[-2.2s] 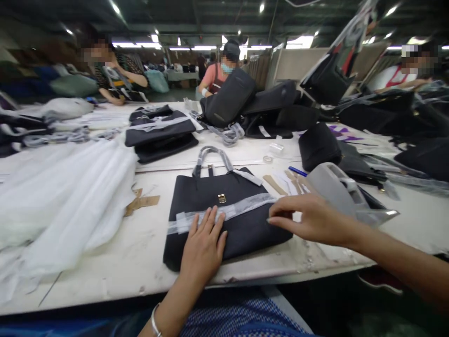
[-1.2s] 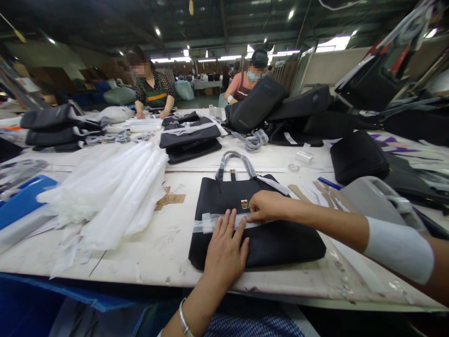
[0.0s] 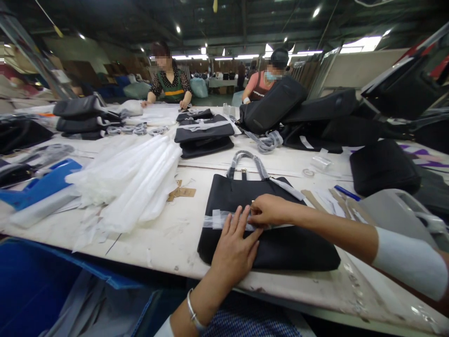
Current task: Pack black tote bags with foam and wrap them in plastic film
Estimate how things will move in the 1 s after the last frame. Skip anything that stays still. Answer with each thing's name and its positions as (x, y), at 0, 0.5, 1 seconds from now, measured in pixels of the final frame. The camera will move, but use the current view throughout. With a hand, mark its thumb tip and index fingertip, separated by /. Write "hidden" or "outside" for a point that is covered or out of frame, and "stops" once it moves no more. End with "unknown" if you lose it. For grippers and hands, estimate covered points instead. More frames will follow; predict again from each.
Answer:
right hand: (250, 221)/(260, 224) (255, 224)/(262, 226) (284, 209)/(293, 209)

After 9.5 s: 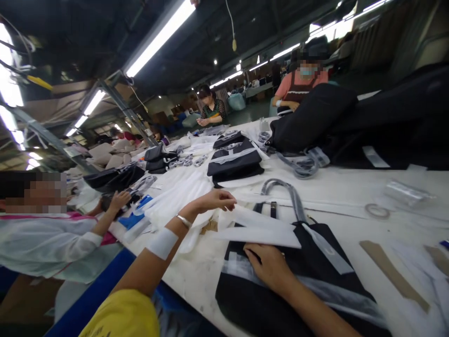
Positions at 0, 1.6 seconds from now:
bunch of white foam sheets: (249, 225) (239, 202)
left hand: (237, 207)/(238, 208) (346, 225)/(347, 225)
right hand: (249, 251)/(242, 252) (438, 260)/(434, 258)

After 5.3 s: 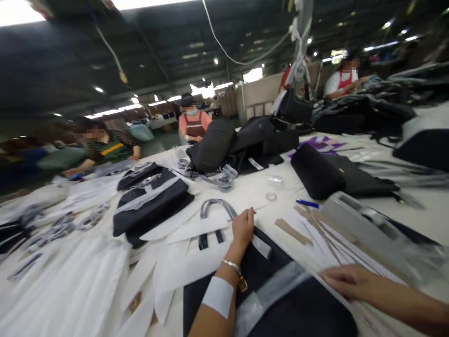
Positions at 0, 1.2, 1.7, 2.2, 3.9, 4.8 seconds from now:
black tote bag: (270, 295) (270, 295) (270, 295) (275, 301) (263, 329) (262, 324)
white foam strip: (309, 262) (311, 262) (308, 269) (296, 260) hidden hidden
left hand: (252, 209)/(256, 214) (258, 214)/(261, 217) (277, 226)/(280, 233) (270, 222)/(275, 226) (248, 222)/(251, 217) (176, 211)/(175, 215)
right hand: (325, 282)/(317, 289) (348, 297)/(352, 309) (345, 295)/(343, 305) (329, 275)/(321, 279) (237, 211)/(228, 206) (226, 215)/(219, 220)

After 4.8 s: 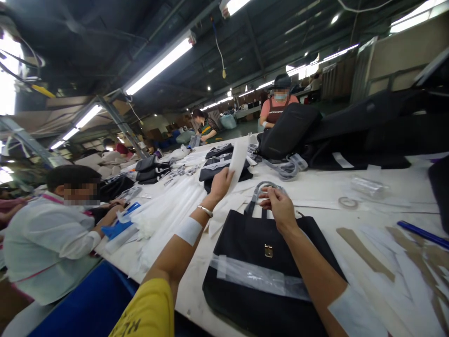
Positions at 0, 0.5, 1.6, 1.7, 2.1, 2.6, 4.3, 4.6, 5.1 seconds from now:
black tote bag: (270, 271) (273, 271) (259, 263) (254, 262) (250, 251) (248, 255) (254, 252) (260, 255) (261, 260)
clear plastic film strip: (263, 279) (263, 279) (263, 279) (263, 279) (263, 279) (275, 294) (295, 296) (302, 297) (302, 297)
white foam strip: (238, 161) (215, 211) (209, 227) (210, 228) (217, 241) (212, 274) (219, 258) (220, 270) (211, 278)
left hand: (233, 172)/(232, 176) (222, 220)/(220, 223) (216, 239)/(213, 217) (213, 243)/(212, 222) (204, 280)/(211, 280) (212, 288)/(217, 290) (212, 291)/(215, 278) (218, 294)/(216, 296) (213, 289)/(215, 280)
right hand: (269, 185)/(262, 190) (253, 194)/(249, 197) (221, 214)/(218, 224) (221, 218)/(220, 226) (216, 236)/(218, 233) (209, 267)/(221, 269) (218, 239)/(226, 240) (217, 257)/(226, 254) (215, 262)/(227, 265)

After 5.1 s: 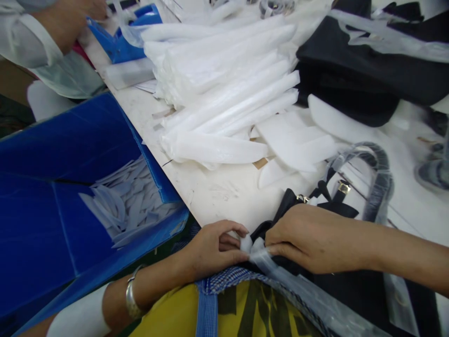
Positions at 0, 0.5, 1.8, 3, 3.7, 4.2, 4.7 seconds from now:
black tote bag: (330, 286) (352, 310) (334, 318) (322, 298) (341, 318) (326, 303) (316, 290)
white foam strip: (251, 244) (283, 237) hidden hidden hidden hidden hidden
left hand: (250, 260)/(249, 237) (251, 248)/(261, 238) (296, 238)/(301, 212) (392, 225)/(406, 206) (386, 268)/(382, 255) (376, 265)/(372, 256) (375, 273)/(366, 259)
right hand: (273, 248)/(285, 259) (301, 250)/(288, 225) (422, 268)/(408, 244) outside outside/(438, 282) (408, 248)/(383, 247) (358, 222)/(363, 232)

